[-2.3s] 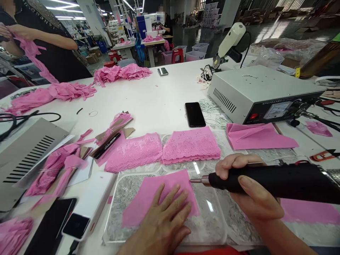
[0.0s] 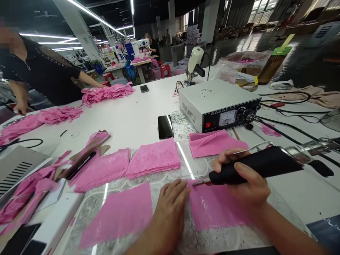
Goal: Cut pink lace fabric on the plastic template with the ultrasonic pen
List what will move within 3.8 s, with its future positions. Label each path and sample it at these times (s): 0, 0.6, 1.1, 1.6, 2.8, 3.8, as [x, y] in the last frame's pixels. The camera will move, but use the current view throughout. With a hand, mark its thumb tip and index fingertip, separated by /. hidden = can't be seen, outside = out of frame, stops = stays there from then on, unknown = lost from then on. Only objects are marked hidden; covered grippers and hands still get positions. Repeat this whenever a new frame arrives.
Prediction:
black ultrasonic pen: [255, 165] [259, 168] [261, 169] [256, 169] [242, 169] outside
left hand: [180, 200]/[193, 191] [182, 183]/[191, 178] [181, 179]/[188, 173] [189, 202]/[194, 191] [191, 202]/[191, 187] [187, 198]/[190, 182]
right hand: [235, 162]/[235, 156] [240, 164]/[237, 158] [240, 164]/[237, 157] [238, 166]/[236, 157] [228, 165]/[224, 157] [331, 179]/[324, 169]

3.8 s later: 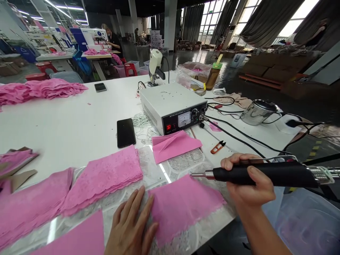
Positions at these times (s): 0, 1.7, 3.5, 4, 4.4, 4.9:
black ultrasonic pen: [263, 174] [332, 205] [328, 204] [311, 195] [306, 195] [281, 184]
right hand: [248, 168]/[244, 161] [313, 195]/[303, 187] [304, 194]/[294, 186] [292, 189]/[278, 178] [288, 187]/[277, 179] [264, 179]/[256, 170]

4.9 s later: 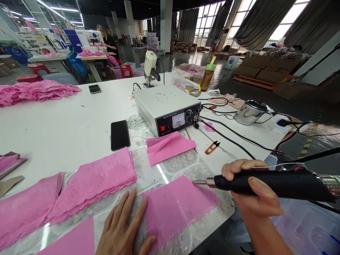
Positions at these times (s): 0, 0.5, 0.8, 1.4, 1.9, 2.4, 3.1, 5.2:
black ultrasonic pen: [268, 183] [263, 181] [248, 177] [237, 174] [215, 180] [209, 185] [198, 193] [263, 183]
lined pink lace panel: [178, 207] [178, 207] [178, 207] [178, 207] [178, 207] [178, 207] [178, 207] [186, 204]
left hand: [147, 229]/[146, 199] [149, 230]/[146, 200] [149, 230]/[145, 201] [147, 231]/[145, 202] [153, 237]/[145, 203] [136, 234]/[140, 208] [125, 242]/[146, 217] [166, 215]/[174, 215]
right hand: [252, 179]/[245, 170] [245, 177]/[240, 170] [233, 175]/[227, 166] [215, 174]/[212, 167] [195, 181]/[193, 173] [192, 187]/[189, 178] [174, 198]/[172, 188] [270, 176]/[264, 175]

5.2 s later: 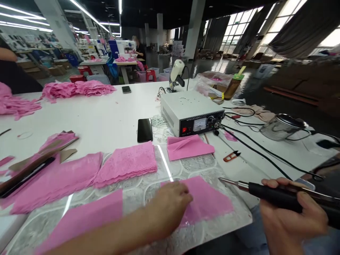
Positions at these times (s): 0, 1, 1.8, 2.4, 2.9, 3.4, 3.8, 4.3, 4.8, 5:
black ultrasonic pen: [290, 200] [218, 200] stops
lined pink lace panel: [201, 200] [147, 205] [91, 231] [84, 243] [79, 244] [75, 231] [36, 174] [32, 190] stops
sheer pink lace piece: [127, 163] [127, 163] [127, 163] [127, 163] [127, 163] [127, 163] [127, 163] [127, 163] [123, 161] [121, 166]
left hand: [182, 203]/[189, 206] [106, 212]/[115, 205] outside outside outside outside outside/[1, 205] [100, 189]/[101, 185] [95, 167]/[97, 172] [75, 191]/[79, 197]
right hand: [299, 191]/[291, 189] [166, 247]/[163, 228] [125, 231]/[118, 237] unknown

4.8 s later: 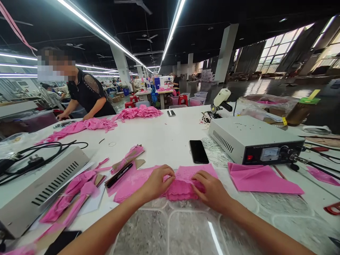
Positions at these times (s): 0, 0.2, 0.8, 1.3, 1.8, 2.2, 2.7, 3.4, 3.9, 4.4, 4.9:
sheer pink lace piece: [191, 176] [192, 181] [180, 248] [182, 247] stops
sheer pink lace piece: hidden hidden [195, 181] [195, 181] [195, 181] [195, 182] [195, 182] [191, 183] [193, 177] [216, 166] [280, 234]
left hand: [173, 177]/[175, 181] [166, 194]/[168, 200] [156, 222]/[158, 225] [175, 192]/[174, 193] [176, 190]/[174, 187] [176, 190]/[175, 186] [176, 188]/[174, 183] [174, 190]/[173, 195] [181, 184]/[179, 187] [210, 176]/[209, 179] [251, 251]/outside
right hand: [195, 185]/[192, 180] [210, 190]/[202, 190] [206, 223]/[195, 222] [197, 190]/[192, 190] [184, 190]/[181, 191] [179, 187]/[181, 193] [178, 187]/[179, 193] [180, 171]/[186, 178] [194, 162]/[196, 168] [230, 150]/[228, 154] [337, 244]/outside

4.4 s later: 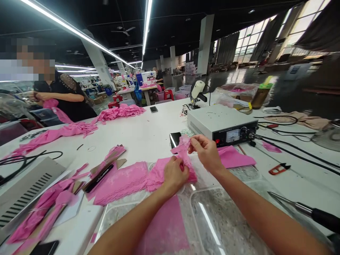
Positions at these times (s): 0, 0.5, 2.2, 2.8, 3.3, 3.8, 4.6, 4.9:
sheer pink lace piece: [184, 154] [232, 200] [233, 234] stops
plain pink lining piece: [235, 157] [235, 157] [225, 154] [227, 156] [233, 204] [232, 207] [232, 208] [234, 207]
left hand: [183, 165]/[183, 167] [212, 219]/[214, 224] unknown
right hand: [190, 138]/[191, 143] [267, 197]/[268, 209] [230, 163]/[226, 165] [234, 166]/[228, 165] [257, 217]/[249, 218] [258, 222]/[250, 222] [261, 222]/[249, 219] [261, 220]/[250, 219]

